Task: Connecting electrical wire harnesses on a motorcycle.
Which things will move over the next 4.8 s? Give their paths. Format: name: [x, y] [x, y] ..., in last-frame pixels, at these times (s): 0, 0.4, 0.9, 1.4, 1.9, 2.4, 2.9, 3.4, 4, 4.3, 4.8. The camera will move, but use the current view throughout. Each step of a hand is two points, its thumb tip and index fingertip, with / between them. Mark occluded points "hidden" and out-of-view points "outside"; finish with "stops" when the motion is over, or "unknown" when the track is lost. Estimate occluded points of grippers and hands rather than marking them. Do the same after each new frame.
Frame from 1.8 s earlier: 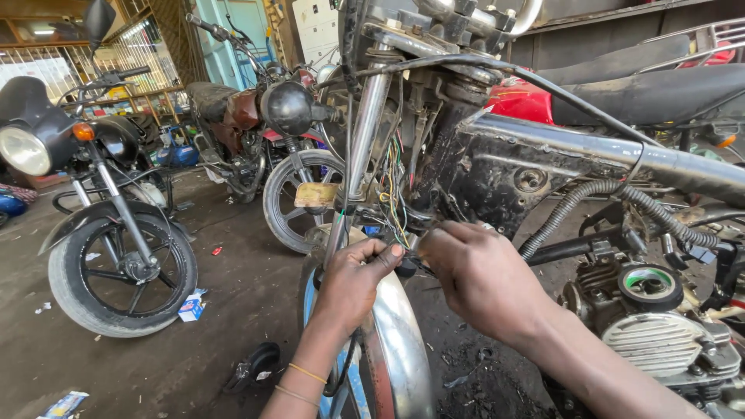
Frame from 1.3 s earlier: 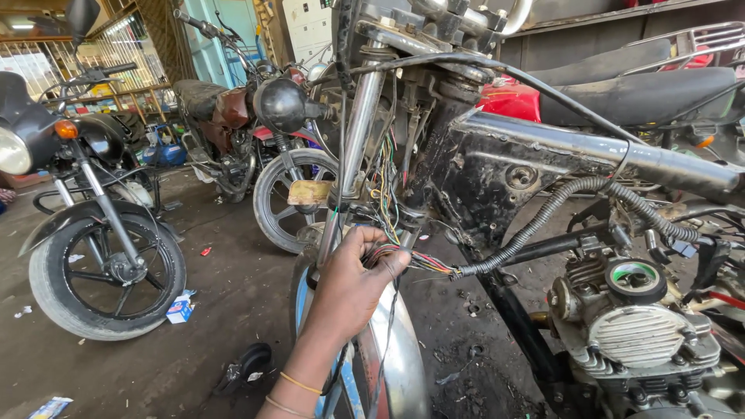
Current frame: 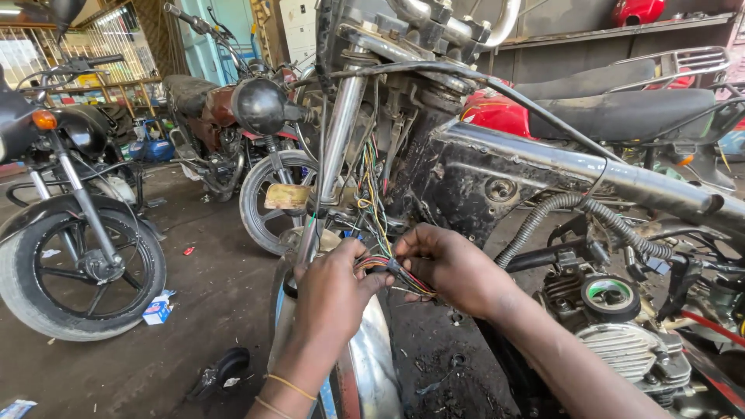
multicoloured wire harness with white connector: [400, 272] [400, 272] [395, 264] [389, 259] [375, 265] [398, 258] [385, 257] [377, 252] [365, 253] [380, 261] [377, 247]
piece of black electrical tape: [393, 267] [394, 266] [444, 285] hidden hidden hidden hidden hidden hidden hidden hidden
left hand: [388, 279]/[369, 264] [382, 283]/[365, 262] [372, 248]/[348, 277] [356, 274]/[355, 250] [332, 283]/[355, 246] [354, 292]/[361, 254] [336, 255]/[348, 257] [332, 258]/[321, 244] [357, 267]/[348, 255] [365, 285]/[359, 262] [345, 258]/[360, 256]
right hand: [406, 265]/[397, 264] [402, 277]/[391, 275] [469, 277]/[462, 272] outside [394, 266]/[400, 262] [434, 258]/[428, 263] [422, 296]/[407, 298] [418, 300]/[400, 247] [372, 245]/[372, 245] [393, 239]/[397, 232] [378, 312]/[378, 282]

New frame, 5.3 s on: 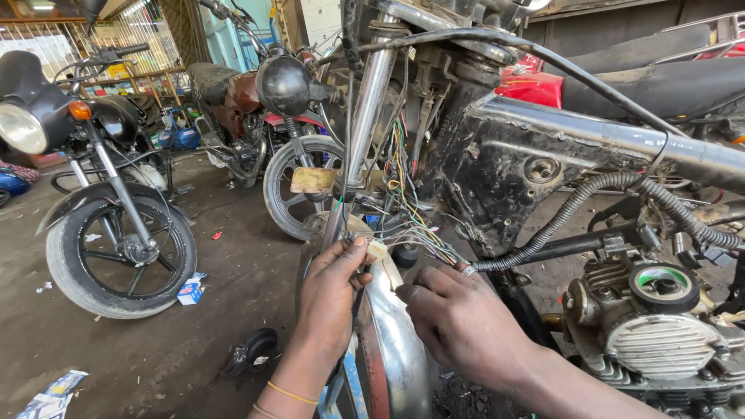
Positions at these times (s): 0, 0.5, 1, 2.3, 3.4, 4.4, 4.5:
left hand: [360, 242]/[370, 243] [358, 262]/[382, 248] [355, 250]/[369, 250] [331, 231]/[367, 219] [368, 243]/[386, 261] [355, 244]/[386, 260] [355, 243]/[387, 260]
right hand: [418, 310]/[400, 301] [431, 274]/[427, 264] [451, 259]/[448, 257] [425, 315]/[415, 305] stops

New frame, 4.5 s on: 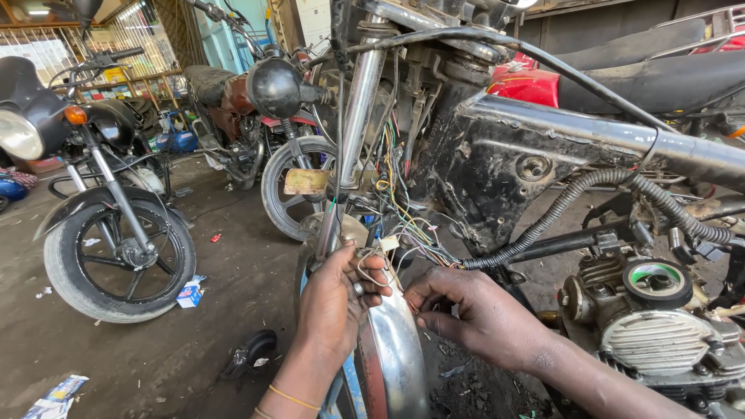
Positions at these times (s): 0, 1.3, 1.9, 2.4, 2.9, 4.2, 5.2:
multicoloured wire harness with white connector: [410, 243] [410, 248] [412, 243] [411, 244] [414, 240] [408, 241] [418, 256]
left hand: [350, 245]/[382, 261] [406, 282]/[406, 278] [404, 282]/[401, 278] [399, 280]/[404, 274] [408, 281]/[409, 273] [395, 295]/[393, 299] [356, 295]/[362, 301]
right hand: [417, 319]/[409, 311] [431, 289]/[418, 270] [441, 275]/[430, 264] [425, 297]/[425, 287] [436, 280]/[434, 265] [413, 295]/[422, 295] [392, 365]/[392, 355]

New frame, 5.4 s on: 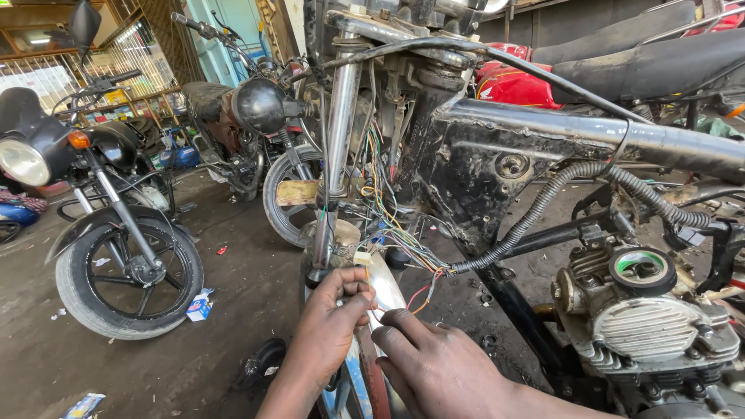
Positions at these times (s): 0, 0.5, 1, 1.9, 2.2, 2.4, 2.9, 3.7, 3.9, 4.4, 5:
left hand: [371, 293]/[371, 277] [352, 271]/[338, 231] [369, 295]/[360, 282] [363, 303]/[371, 282] [354, 292]/[361, 278] [382, 313]/[382, 310] [377, 298]/[373, 324] [398, 311]/[394, 309] [394, 306]/[388, 303] [347, 308]/[361, 297] [358, 293]/[364, 307]
right hand: [380, 362]/[384, 343] [387, 352]/[384, 332] [396, 342]/[389, 322] [393, 308]/[391, 310] [397, 310]/[387, 310] [402, 310]/[396, 315] [396, 323]/[397, 326] [402, 308]/[408, 317] [401, 307]/[406, 316] [424, 353]/[436, 358] [507, 211]/[503, 230]

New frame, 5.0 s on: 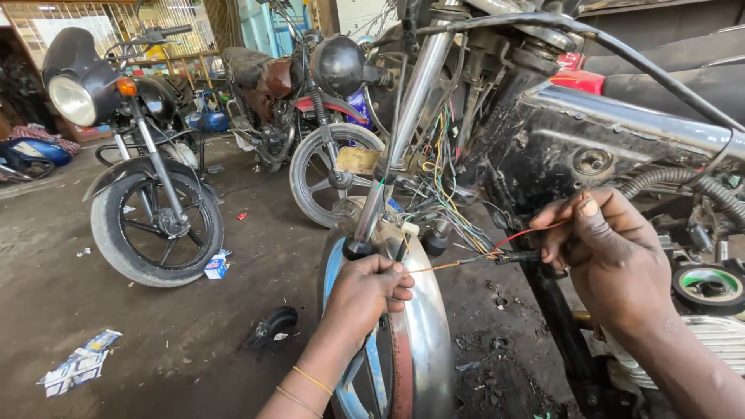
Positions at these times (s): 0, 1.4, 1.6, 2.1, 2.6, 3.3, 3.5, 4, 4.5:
multicoloured wire harness with white connector: [471, 244] [453, 223] stops
left hand: [401, 266]/[406, 280] [432, 263]/[430, 253] [421, 258]/[419, 251] [404, 279]/[419, 276] [406, 278]/[424, 275] [412, 275]/[407, 265] [410, 268]/[417, 260] [392, 279]/[415, 265] [411, 271]/[411, 282]
right hand: [580, 203]/[571, 221] [464, 253]/[448, 246] [450, 264]/[441, 251] [455, 261]/[436, 249] [454, 272]/[429, 264] [442, 280]/[435, 282] [441, 276]/[439, 276] [440, 278]/[432, 270] [445, 286]/[430, 282]

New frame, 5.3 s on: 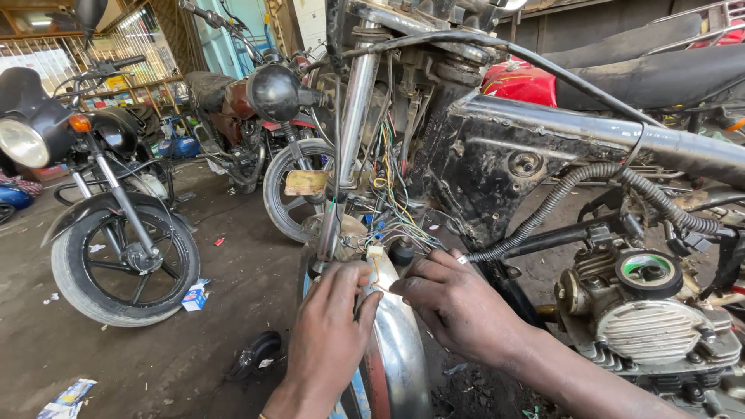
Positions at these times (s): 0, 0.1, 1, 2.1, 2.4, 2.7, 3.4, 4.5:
left hand: [380, 295]/[371, 274] [372, 287]/[373, 282] [388, 294]/[380, 306] [368, 266]/[372, 283] [374, 245]/[383, 268] [347, 239]/[354, 280] [350, 152]/[360, 190] [394, 196]/[402, 190]
right hand: [423, 297]/[390, 295] [419, 296]/[393, 296] [415, 300]/[421, 311] [419, 291]/[401, 289] [434, 265]/[430, 247] [477, 217]/[479, 225] [402, 182]/[396, 180] [398, 198]/[413, 205]

